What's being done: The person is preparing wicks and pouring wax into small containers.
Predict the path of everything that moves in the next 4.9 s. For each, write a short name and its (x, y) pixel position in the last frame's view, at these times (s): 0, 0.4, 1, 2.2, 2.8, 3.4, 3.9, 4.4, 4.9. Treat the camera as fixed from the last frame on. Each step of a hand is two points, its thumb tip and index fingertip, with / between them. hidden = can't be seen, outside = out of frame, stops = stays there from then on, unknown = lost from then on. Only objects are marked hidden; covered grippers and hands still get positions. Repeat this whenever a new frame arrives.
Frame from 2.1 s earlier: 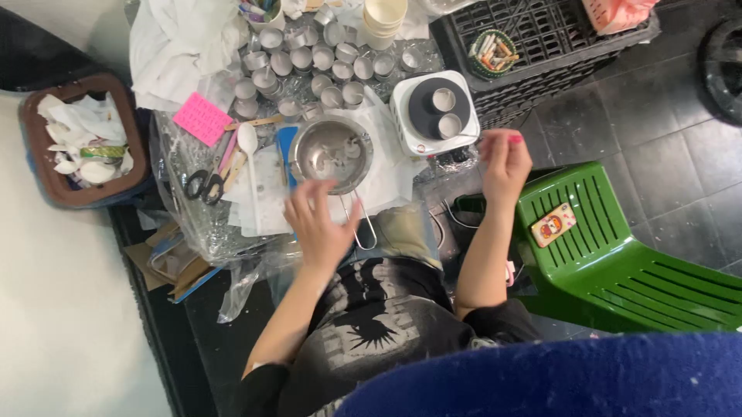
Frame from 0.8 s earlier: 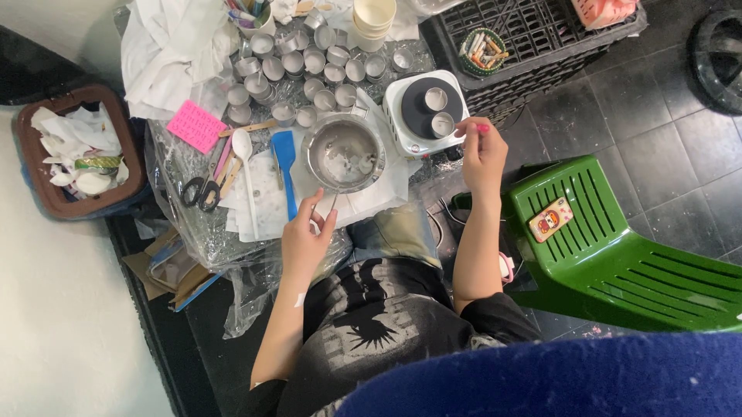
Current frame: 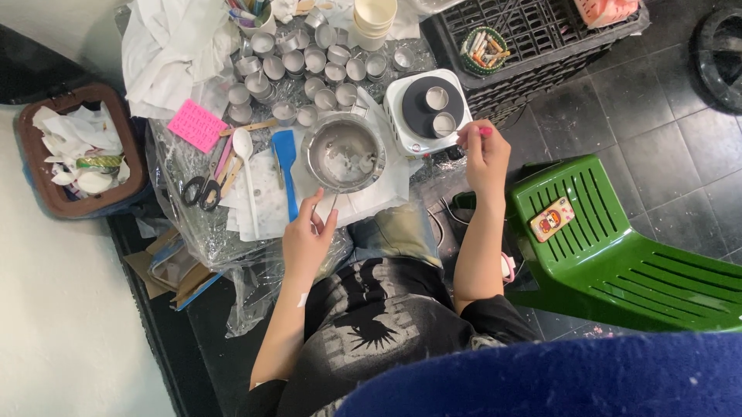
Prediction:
pink-handled needle tool: (480, 132) (485, 134) (477, 130) (473, 111) (470, 106) (469, 121) stops
right hand: (473, 125)/(463, 133) (479, 125)/(468, 132) (468, 123)/(459, 132) (467, 103)/(459, 110) (462, 99)/(455, 107) (461, 116)/(452, 126) stops

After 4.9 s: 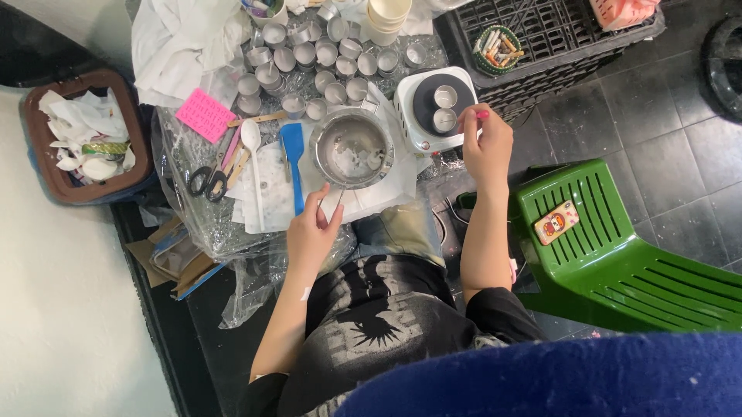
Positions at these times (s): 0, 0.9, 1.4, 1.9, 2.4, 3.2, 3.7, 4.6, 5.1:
pink-handled needle tool: (478, 116) (484, 116) (404, 165) (358, 149) (312, 134) stops
metal tweezers: hidden hidden hidden hidden (265, 203) (496, 105) (485, 108) (486, 110) (397, 158)
small aluminium tealight cup: (445, 96) (445, 96) (445, 96) (445, 96) (445, 96) (445, 96) (454, 103) (458, 100) (370, 160)
left hand: (341, 208)/(328, 188) (342, 209)/(330, 187) (328, 209)/(319, 186) (277, 188)/(273, 188) (280, 197)/(258, 185) (348, 219)/(333, 192) (351, 218)/(335, 192) (349, 219)/(334, 192) (351, 219)/(339, 204)
right hand: (471, 109)/(462, 120) (477, 110)/(468, 119) (394, 159)/(384, 155) (296, 185)/(283, 171) (297, 195)/(281, 164) (491, 106)/(499, 98) (475, 113)/(484, 104) (480, 111)/(490, 106) (401, 160)/(409, 154)

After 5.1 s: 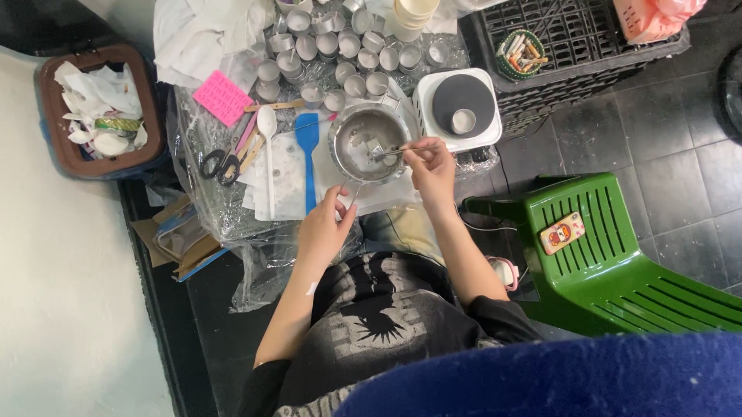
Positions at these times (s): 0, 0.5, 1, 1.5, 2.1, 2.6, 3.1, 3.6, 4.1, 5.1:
metal tweezers: (405, 149) (405, 153) (403, 151) (404, 153) (405, 154) (414, 138) (448, 44) (438, 39) (498, 126) (417, 159)
small aluminium tealight cup: (377, 151) (378, 144) (384, 136) (386, 140) (387, 143) (382, 133) (417, 52) (408, 54) stops
small aluminium tealight cup: (463, 120) (463, 120) (463, 120) (463, 120) (463, 120) (463, 120) (463, 120) (463, 120) (463, 120) (387, 151)
right hand: (408, 152)/(417, 145) (410, 157)/(415, 154) (415, 152)/(416, 151) (418, 153)/(418, 154) (417, 152)/(416, 155) (415, 143)/(430, 137) (445, 44)/(459, 36) (435, 47)/(447, 33) (488, 128)/(503, 121) (414, 158)/(429, 155)

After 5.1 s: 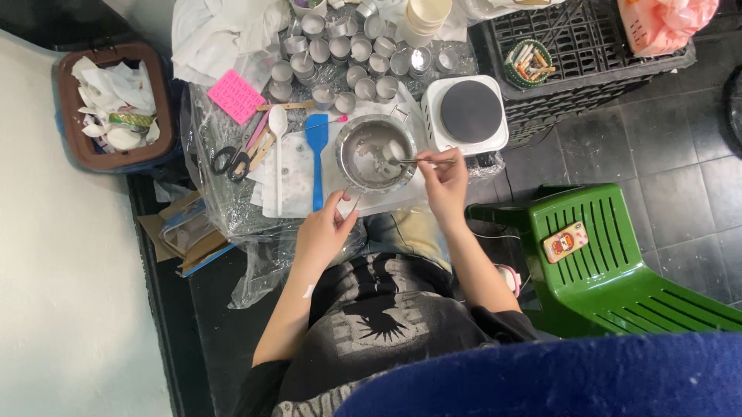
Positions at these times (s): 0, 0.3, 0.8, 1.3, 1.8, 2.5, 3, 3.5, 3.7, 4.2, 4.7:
metal tweezers: (424, 161) (418, 163) (416, 164) (416, 162) (420, 160) (423, 167) (417, 178) (411, 170) (412, 168) (420, 160) (479, 79)
small aluminium tealight cup: (394, 153) (397, 153) (400, 150) (398, 151) (400, 152) (395, 155) (387, 160) (390, 161) (392, 158) (403, 150) (452, 75)
right hand: (422, 160)/(437, 158) (427, 164)/(431, 161) (428, 164)/(428, 165) (427, 163)/(425, 165) (429, 162)/(425, 164) (423, 171)/(431, 169) (407, 176)/(421, 174) (420, 168)/(421, 170) (424, 166)/(420, 172) (433, 161)/(428, 165) (471, 76)/(489, 76)

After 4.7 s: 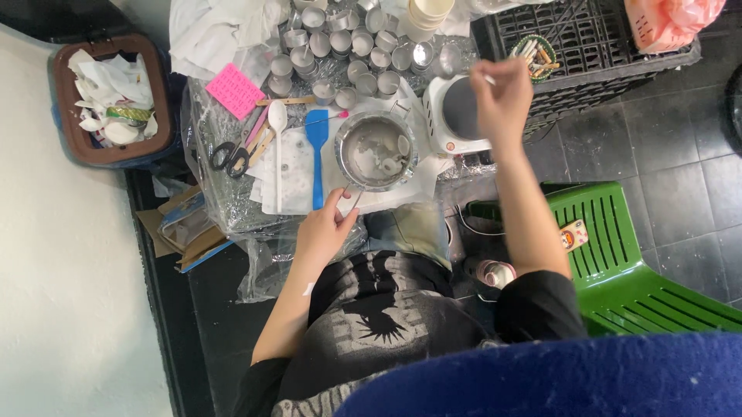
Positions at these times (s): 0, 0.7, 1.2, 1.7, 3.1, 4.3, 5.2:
metal tweezers: (482, 76) (466, 37) (417, 166) (409, 161) (392, 161) (389, 173) hidden
small aluminium tealight cup: (454, 72) (448, 47) stops
small aluminium tealight cup: hidden hidden hidden (294, 109) (359, 168) (364, 172) (421, 145)
left hand: (357, 212)/(346, 196) (358, 210)/(347, 193) (323, 120)/(305, 97) (316, 116)/(299, 94) (355, 177)/(364, 151) (360, 191)/(367, 152) (376, 184)/(360, 137)
right hand: (474, 73)/(492, 74) (460, 40)/(475, 29) (419, 175)/(431, 172) (411, 169)/(407, 162) (381, 160)/(382, 154) (383, 169)/(384, 160) (405, 160)/(423, 128)

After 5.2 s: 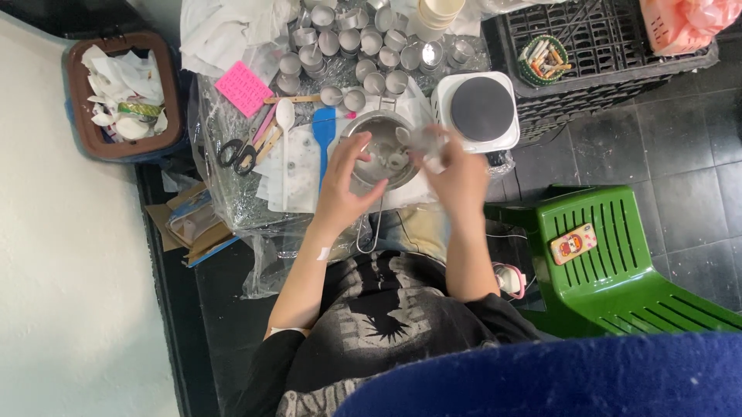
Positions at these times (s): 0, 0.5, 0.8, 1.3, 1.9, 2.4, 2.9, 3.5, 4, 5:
metal tweezers: hidden hidden hidden (405, 153) (407, 162) (408, 160) (397, 167) (400, 171) (404, 160) (403, 162)
small aluminium tealight cup: (430, 145) (492, 112) stops
small aluminium tealight cup: (330, 95) (330, 95) (330, 95) (349, 125) (374, 151) (380, 156) (378, 152) (378, 153) (373, 148) (373, 147)
left hand: (384, 183)/(370, 136) (342, 146)/(331, 124) (342, 110)/(329, 78) (344, 140)/(329, 105) (368, 170)/(369, 138) (375, 172)/(373, 143) (374, 167)/(370, 138) (380, 171)/(369, 144) (364, 156)/(369, 133) (376, 162)/(364, 136)
right hand: (413, 160)/(432, 128) (470, 118)/(495, 98) (403, 150)/(403, 144) (391, 155)/(388, 153) (383, 165)/(389, 144) (392, 161)/(392, 142) (387, 173)/(391, 161) (389, 171)/(396, 164) (400, 156)/(407, 155) (394, 155)/(393, 145)

